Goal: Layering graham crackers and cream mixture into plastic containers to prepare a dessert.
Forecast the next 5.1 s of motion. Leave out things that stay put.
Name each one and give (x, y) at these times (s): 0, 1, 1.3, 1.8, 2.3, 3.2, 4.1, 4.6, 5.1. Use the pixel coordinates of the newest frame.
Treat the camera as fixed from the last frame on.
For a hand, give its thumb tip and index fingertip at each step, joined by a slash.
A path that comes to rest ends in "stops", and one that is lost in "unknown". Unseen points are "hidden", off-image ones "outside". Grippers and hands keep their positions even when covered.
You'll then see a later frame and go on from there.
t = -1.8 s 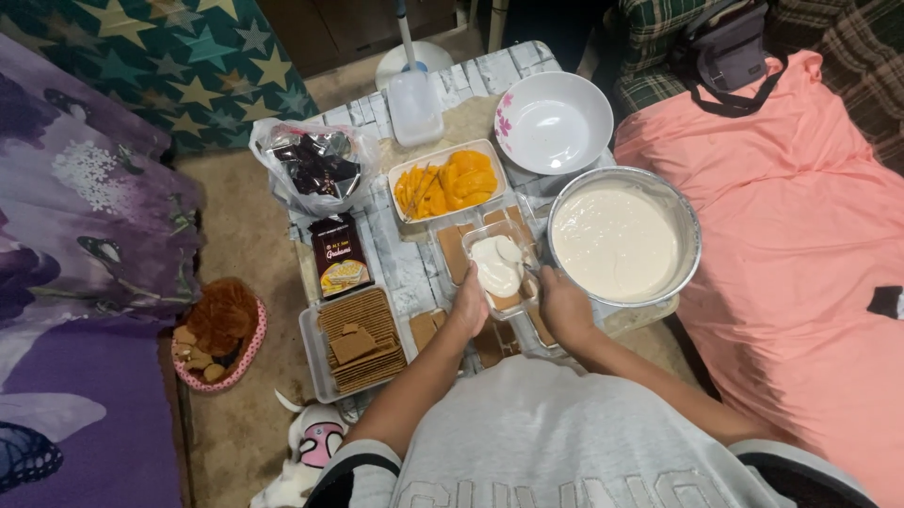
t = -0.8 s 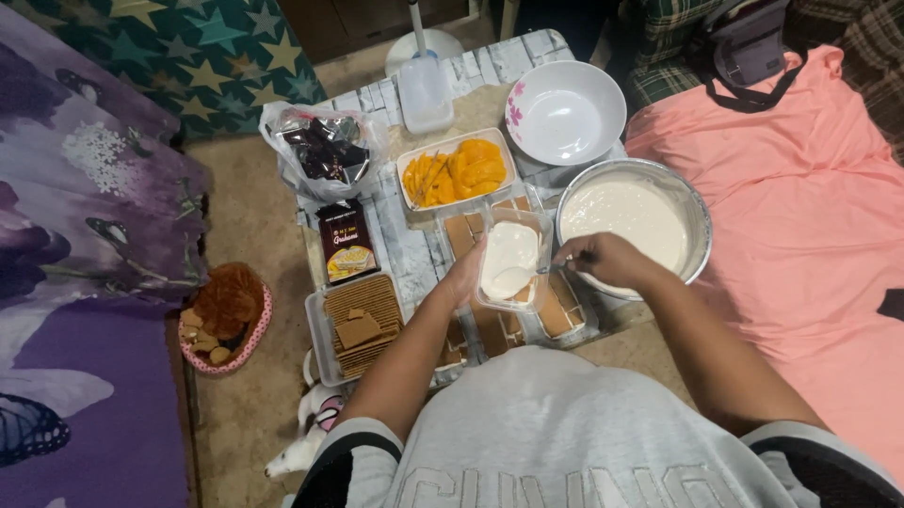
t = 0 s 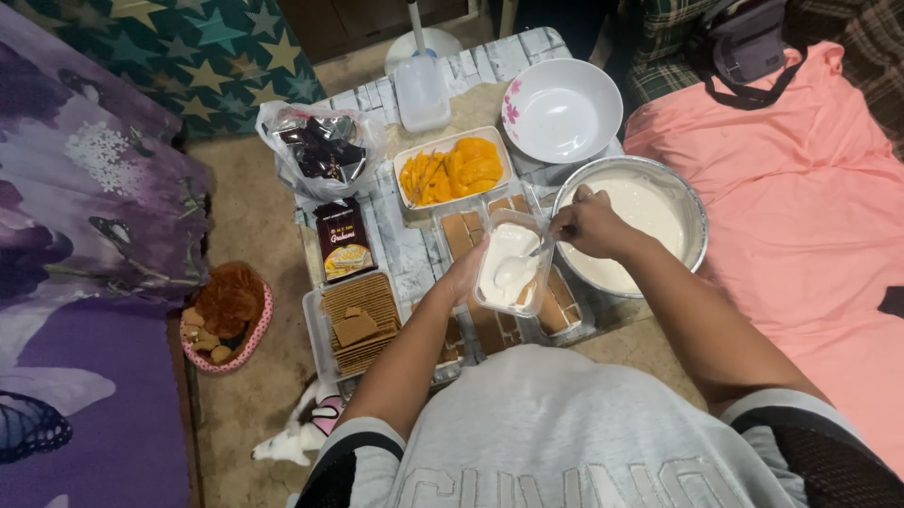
metal spoon: (535, 254) (566, 248) (623, 247) (601, 285) (586, 267) (541, 287) (538, 278) (522, 255) (522, 249)
left hand: (492, 232)/(512, 241) (499, 236)/(513, 241) (496, 246)/(507, 251) (502, 254)/(506, 260) (504, 249)/(509, 257) (482, 241)/(501, 244) (480, 247)/(485, 250) stops
right hand: (557, 237)/(551, 238) (601, 247)/(597, 246) (647, 260)/(645, 260) (620, 296)/(614, 296) (615, 287)/(608, 283) (565, 281)/(562, 281) (558, 284)/(567, 292) (537, 265)/(546, 270) (538, 260)/(547, 269)

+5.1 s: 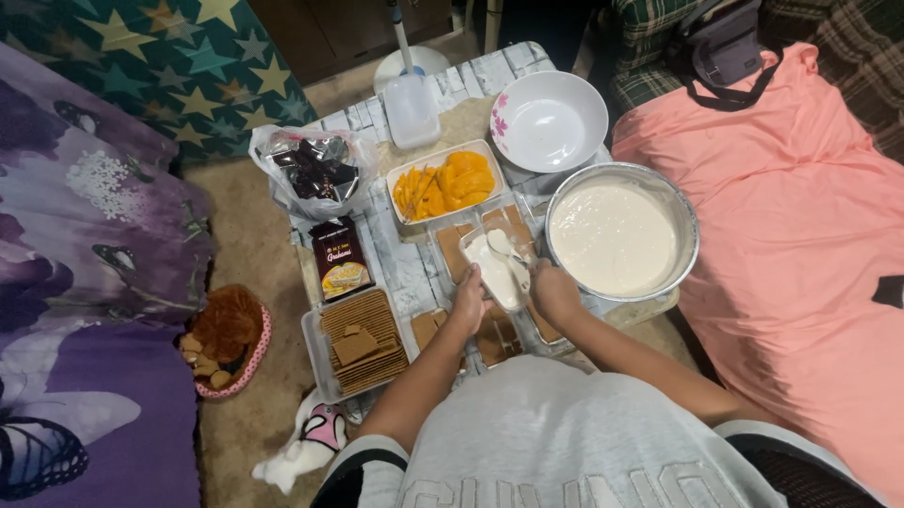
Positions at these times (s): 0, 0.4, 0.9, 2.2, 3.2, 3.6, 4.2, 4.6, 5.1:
metal spoon: (516, 257) (521, 264) (532, 275) (513, 272) (531, 277) (533, 246) (525, 258) (629, 235) (649, 261)
clear plastic container of crackers and cream: (497, 267) (494, 264) (495, 258) (497, 265) (501, 287) (502, 288) (481, 275) (412, 272) (408, 274)
left hand: (475, 263)/(480, 261) (470, 259)/(477, 258) (466, 254)/(473, 254) (473, 260)/(480, 259) (477, 252)/(494, 261) (478, 253)/(492, 265) (449, 262)/(458, 268) (382, 261)/(386, 265) (385, 275)/(378, 273)
right hand: (531, 268)/(541, 276) (536, 274)/(546, 280) (550, 288)/(560, 297) (525, 275)/(532, 278) (544, 257)/(536, 255) (552, 234)/(551, 236) (550, 262)/(551, 272) (656, 247)/(651, 258) (674, 271)/(681, 298)

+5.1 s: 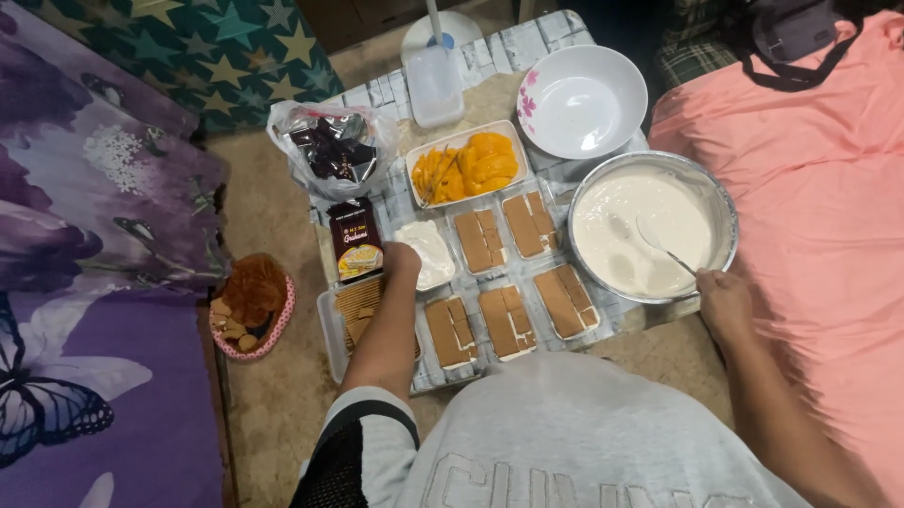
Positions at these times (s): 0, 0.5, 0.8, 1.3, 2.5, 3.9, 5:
metal spoon: (675, 258) (666, 257) (670, 257) (674, 259) (649, 285) (641, 274) (567, 271)
clear plastic container of crackers and cream: (480, 240) (480, 240) (480, 240) (480, 240) (480, 240) (539, 249) (533, 255)
left hand: (401, 256)/(394, 253) (456, 266)/(451, 273) (448, 270)/(449, 274) (461, 268)/(454, 271) (467, 264)/(450, 251) (531, 251)/(519, 253) (502, 253)/(520, 260)
right hand: (702, 270)/(707, 299) (700, 271)/(695, 296) (700, 269)/(697, 294) (700, 276)/(694, 279) (668, 294)/(667, 298) (664, 293)/(651, 295) (596, 283)/(590, 288)

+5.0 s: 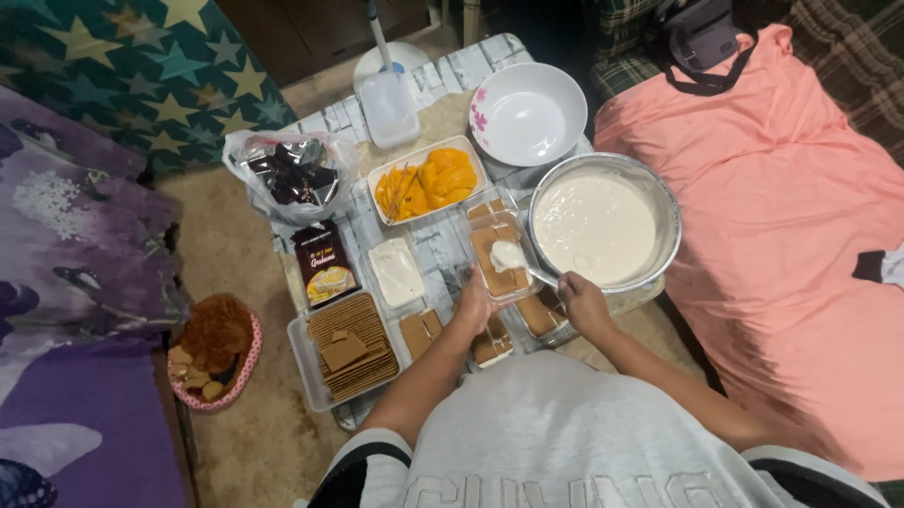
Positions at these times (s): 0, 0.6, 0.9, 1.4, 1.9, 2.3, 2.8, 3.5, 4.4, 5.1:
metal spoon: (535, 272) (605, 256) (608, 277) (591, 263) (596, 258) (539, 277) (592, 257) (614, 281) (542, 275) (543, 251)
right hand: (563, 281)/(559, 287) (629, 275)/(624, 280) (629, 294)/(626, 293) (617, 281)/(607, 285) (618, 277)/(609, 282) (565, 295)/(562, 293) (612, 275)/(607, 279) (635, 297)/(629, 303) (574, 271)/(572, 273) (573, 255)/(572, 257)

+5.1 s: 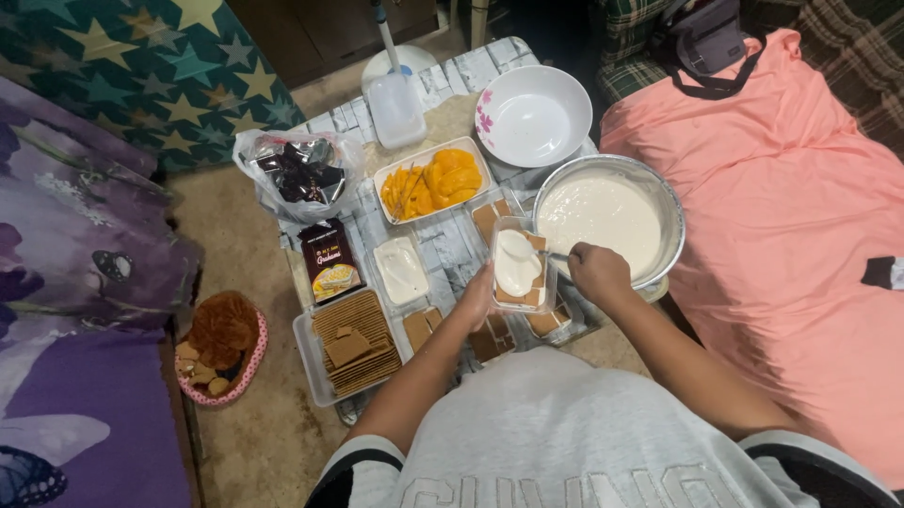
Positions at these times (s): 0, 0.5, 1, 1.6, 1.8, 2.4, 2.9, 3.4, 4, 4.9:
metal spoon: (545, 253) (533, 257) (522, 258) (525, 255) (523, 273) (533, 260) (537, 266) (542, 268) (539, 251) (530, 271)
clear plastic container of crackers and cream: (518, 268) (509, 260) (502, 257) (500, 257) (497, 253) (502, 253) (509, 261) (511, 266) (508, 265) (498, 251)
left hand: (490, 258)/(496, 261) (486, 261)/(493, 262) (483, 262)/(486, 262) (478, 264)/(483, 264) (475, 257)/(480, 259) (471, 246)/(475, 251) (485, 246)/(488, 252) (486, 246)/(493, 255) (483, 246)/(495, 258) (472, 243)/(480, 245)
right hand: (575, 257)/(574, 259) (552, 289)/(559, 283) (539, 282)/(544, 280) (543, 277)/(546, 281) (542, 284)/(546, 294) (557, 259)/(561, 268) (551, 259)/(556, 261) (552, 253)/(558, 254) (561, 241)/(567, 249) (550, 267)/(559, 276)

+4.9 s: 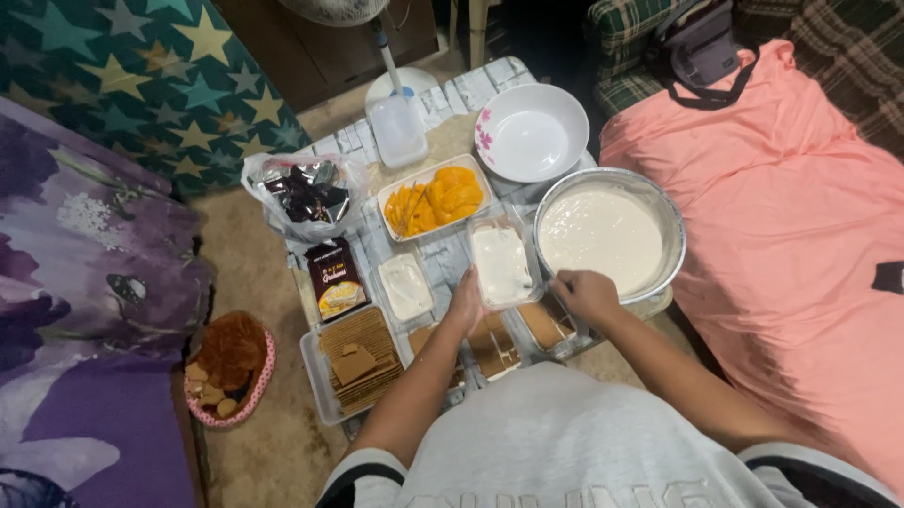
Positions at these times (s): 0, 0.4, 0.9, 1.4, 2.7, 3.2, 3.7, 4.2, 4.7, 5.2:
metal spoon: (534, 285) (528, 273) (525, 269) (517, 264) (578, 273) (540, 283) (531, 290) (537, 274) (543, 276) (531, 288)
clear plastic container of crackers and cream: (501, 265) (494, 263) (494, 265) (497, 264) (516, 278) (509, 279) (497, 274) (504, 277) (504, 278) (498, 272)
left hand: (476, 258)/(484, 260) (468, 263)/(474, 264) (470, 266)/(476, 269) (474, 265)/(481, 268) (495, 276)/(498, 280) (489, 278)/(495, 282) (470, 270)/(478, 275) (480, 261)/(486, 266) (481, 263)/(488, 266) (469, 270)/(481, 273)
right hand: (554, 281)/(563, 289) (549, 287)/(559, 296) (547, 286)/(555, 294) (536, 277)/(543, 283) (597, 289)/(590, 297) (569, 309)/(567, 308) (553, 288)/(556, 295) (565, 270)/(567, 273) (565, 269)/(566, 270) (552, 291)/(562, 302)

